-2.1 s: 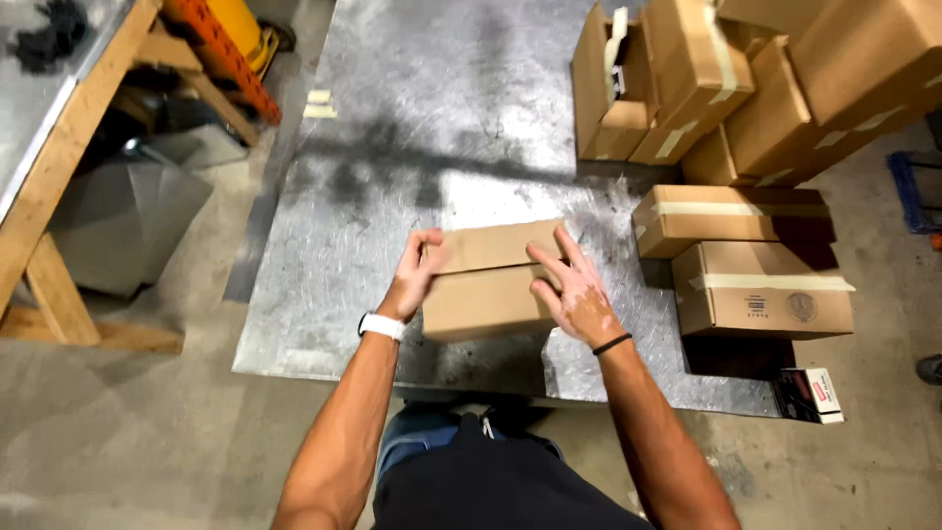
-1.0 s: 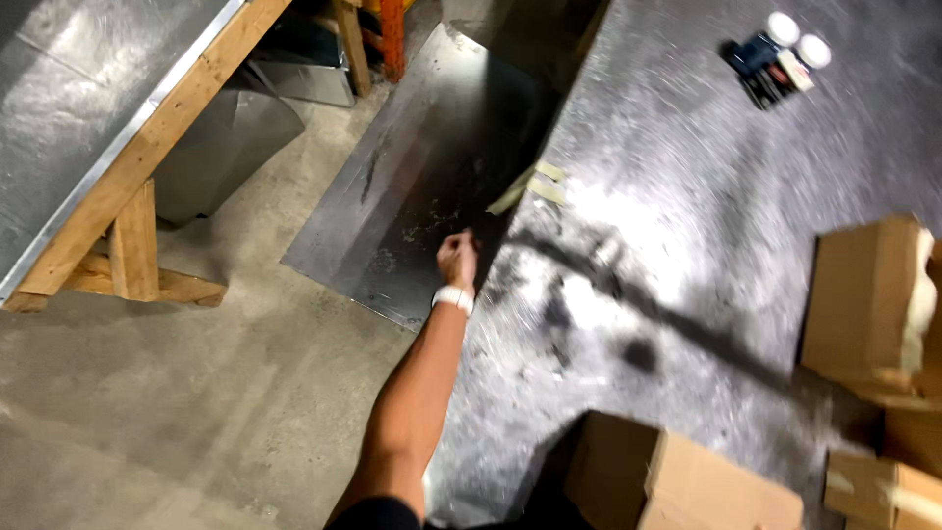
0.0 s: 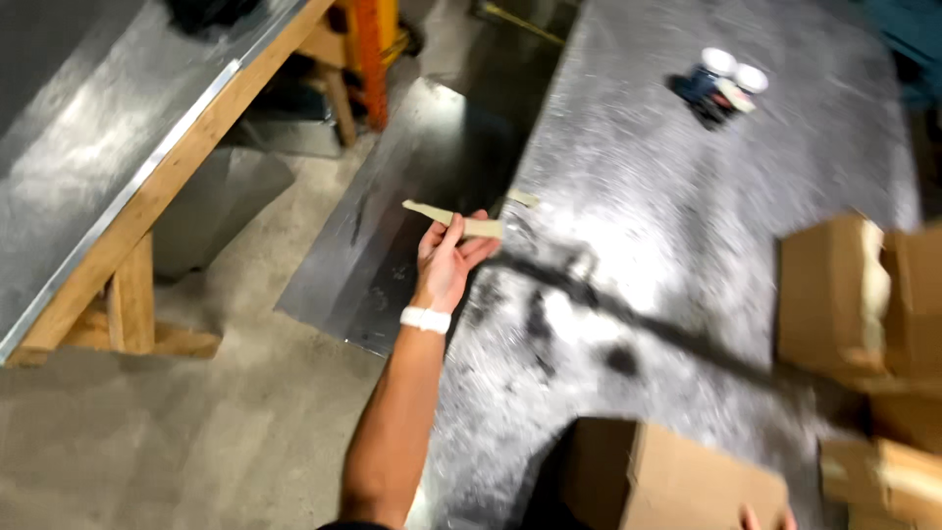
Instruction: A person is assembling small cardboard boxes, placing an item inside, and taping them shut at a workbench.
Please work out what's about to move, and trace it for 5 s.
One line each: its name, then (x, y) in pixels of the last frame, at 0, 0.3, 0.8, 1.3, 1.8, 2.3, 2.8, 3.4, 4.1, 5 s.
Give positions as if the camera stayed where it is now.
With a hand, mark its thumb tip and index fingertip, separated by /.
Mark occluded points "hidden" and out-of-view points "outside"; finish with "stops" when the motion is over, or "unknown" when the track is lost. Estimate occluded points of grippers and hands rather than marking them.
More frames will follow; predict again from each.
small brown cardboard box with printed seal: (677, 483) (680, 498) outside (701, 517) (677, 491) (697, 516) (687, 505) (675, 488) (701, 504) (759, 527)
strip of masking tape: (453, 221) (682, 458) outside outside (700, 505) outside (725, 527) (715, 507) outside outside
left hand: (459, 212)/(461, 226) (678, 456)/(660, 427) (720, 503)/(690, 477) (667, 483)/(649, 480) (651, 460)/(626, 453) (665, 477)/(622, 444) (661, 467)/(620, 449) (612, 420)/(591, 416) (640, 454)/(601, 444) (723, 500)/(673, 463)
right hand: (746, 490)/(747, 483) (723, 517)/(732, 505) outside (735, 511)/(737, 519) (710, 488)/(710, 478) (759, 520)/outside (752, 507)/outside (776, 518)/outside outside/(684, 504) outside/(856, 525)

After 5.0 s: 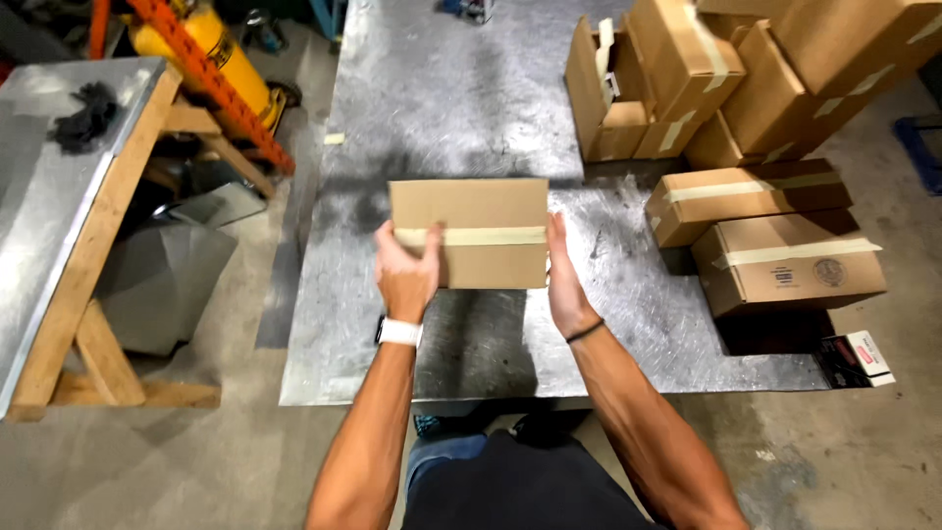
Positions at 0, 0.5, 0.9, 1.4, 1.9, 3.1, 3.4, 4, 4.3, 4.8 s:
small brown cardboard box with printed seal: (469, 234) (545, 246) (539, 255) (513, 270) (518, 286) (513, 282) (516, 279) stops
strip of masking tape: (471, 236) (503, 274) (532, 310) (513, 274) (518, 294) (502, 276) (507, 273) (525, 259) stops
left hand: (440, 229)/(396, 221) (459, 286)/(465, 276) (386, 259)/(459, 238) (395, 254)/(439, 257) (480, 275)/(468, 262) (482, 308)/(469, 275) (489, 307)/(476, 276) (500, 299)/(479, 279) (488, 293)/(477, 281) (473, 286)/(463, 293)
right hand: (558, 222)/(559, 207) (602, 298)/(612, 278) (701, 275)/(611, 246) (579, 291)/(581, 267) (569, 303)/(577, 277) (563, 262)/(567, 256) (570, 259)/(571, 259) (578, 248)/(579, 241) (575, 247)/(582, 247) (580, 251)/(588, 249)

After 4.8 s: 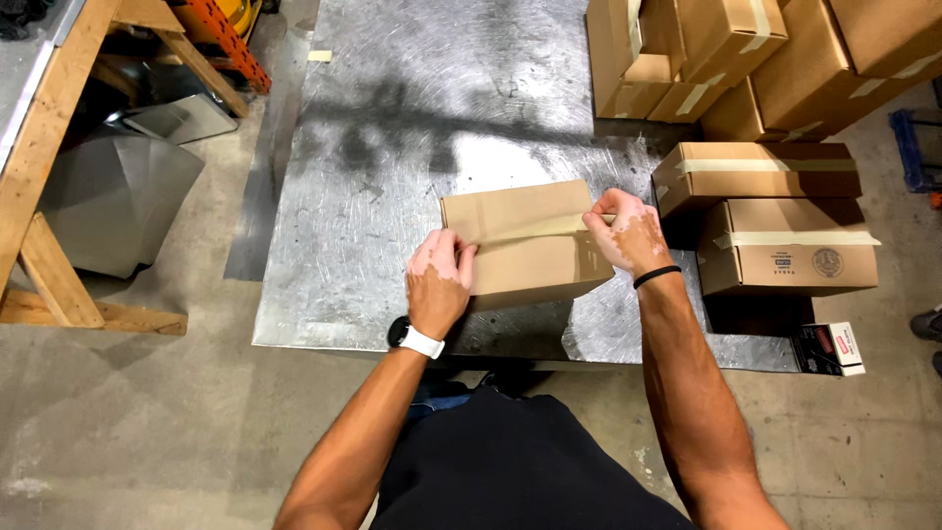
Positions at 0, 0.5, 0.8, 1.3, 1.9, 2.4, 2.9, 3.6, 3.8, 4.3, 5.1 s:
small brown cardboard box with printed seal: (525, 243) (527, 243) (523, 244) (521, 245) (527, 246) (525, 241) (524, 236) (520, 226) (551, 165) (533, 296) (533, 260)
strip of masking tape: (530, 230) (522, 231) (517, 231) (511, 233) (515, 235) (517, 228) (524, 223) (522, 215) (550, 210) hidden hidden
left hand: (474, 248)/(461, 255) (463, 238)/(448, 249) (457, 236)/(444, 247) (451, 238)/(442, 250) (455, 239)/(450, 258) (448, 223)/(456, 231) (473, 219)/(453, 225) (445, 209)/(444, 201) (444, 206)/(443, 173) (454, 264)/(457, 265) (398, 251)/(394, 237)
right hand: (587, 220)/(595, 218) (583, 220)/(592, 218) (579, 224)/(589, 223) (572, 224)/(584, 225) (570, 221)/(584, 215) (559, 224)/(586, 218) (475, 268)/(477, 224) (600, 233)/(612, 208) (672, 226)/(663, 183) (657, 294)/(615, 289) (808, 353)/(852, 343)

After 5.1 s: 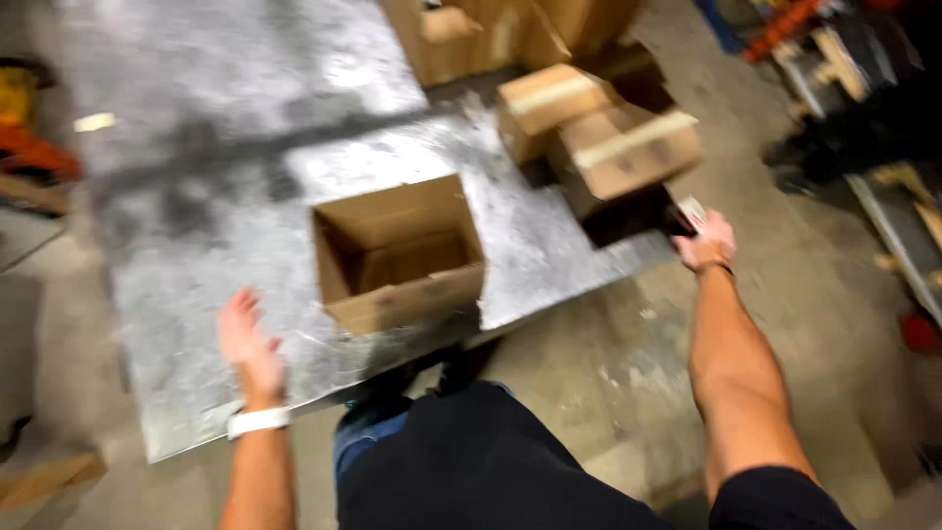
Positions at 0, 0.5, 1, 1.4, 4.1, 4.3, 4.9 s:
small brown cardboard box with printed seal: (397, 255) (411, 255) (416, 261) (382, 263) hidden (417, 261) (396, 262)
strip of masking tape: (94, 122) (94, 122) (94, 122) (94, 122) (0, 177) (8, 145) (378, 249)
small black, white and red product box: (687, 219) (456, 199) (365, 270) (365, 270) hidden hidden hidden
left hand: (246, 306)/(241, 292) (373, 285)/(315, 257) (370, 293)/(310, 264) (351, 309)/(289, 256) outside outside (373, 246)/(358, 242)
right hand: (673, 234)/(701, 211) (473, 181)/(486, 155) (455, 212)/(469, 193) (380, 279)/(383, 253) unknown

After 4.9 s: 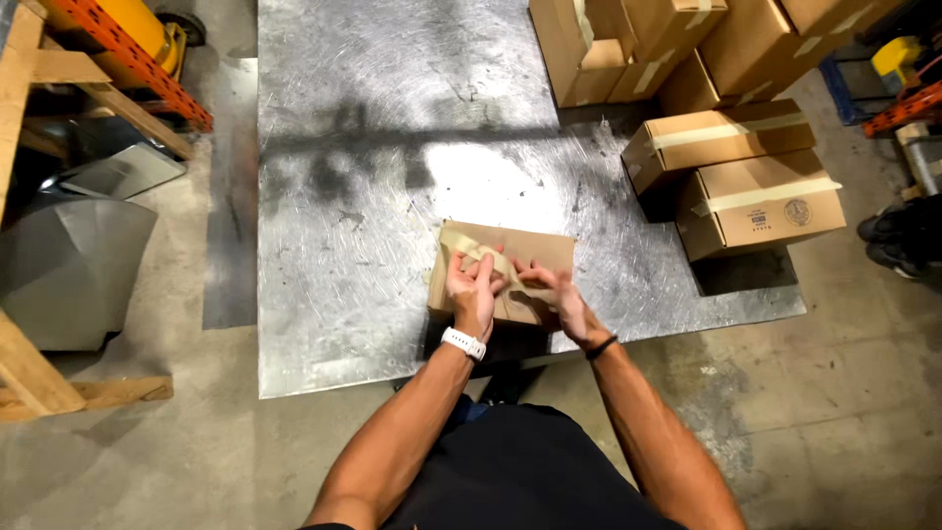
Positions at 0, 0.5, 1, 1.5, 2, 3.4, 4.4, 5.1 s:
strip of masking tape: (486, 258) (494, 271) (506, 275) (514, 275) (506, 274) (501, 270) (487, 271) (505, 271)
left hand: (489, 255)/(474, 248) (447, 241)/(442, 241) (467, 255)/(458, 260) (475, 257)/(465, 264) (477, 258)/(469, 272) (478, 260)/(463, 266) (450, 255)/(403, 255) (487, 268)/(439, 267)
right hand: (553, 274)/(518, 276) (525, 289)/(529, 299) (559, 281)/(552, 280) (564, 278)/(565, 289) (563, 281)/(566, 295) (539, 280)/(557, 276) (541, 283)/(546, 285) (519, 268)/(552, 281)

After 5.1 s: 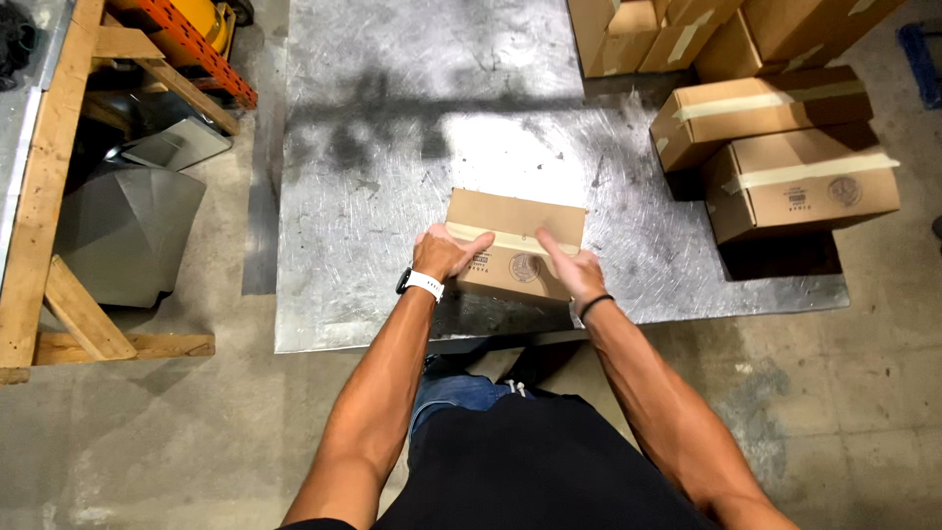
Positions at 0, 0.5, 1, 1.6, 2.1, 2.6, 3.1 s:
small brown cardboard box with printed seal: (514, 246) (505, 243) (502, 251) (566, 268) (807, 283) (820, 273) (823, 278)
strip of masking tape: (511, 240) (507, 239) (507, 249) (573, 264) (814, 279) (824, 269) (825, 273)
left hand: (495, 238)/(450, 236) (466, 221)/(455, 229) (470, 235)/(446, 243) (523, 259)/(515, 270) (787, 275)/(717, 282) (801, 281)/(730, 266) (716, 321)/(684, 337)
right hand: (526, 238)/(564, 255) (558, 236)/(563, 255) (559, 255)/(562, 265) (638, 270)/(627, 274) (876, 280)/(867, 292) (891, 266)/(907, 270) (936, 300)/outside

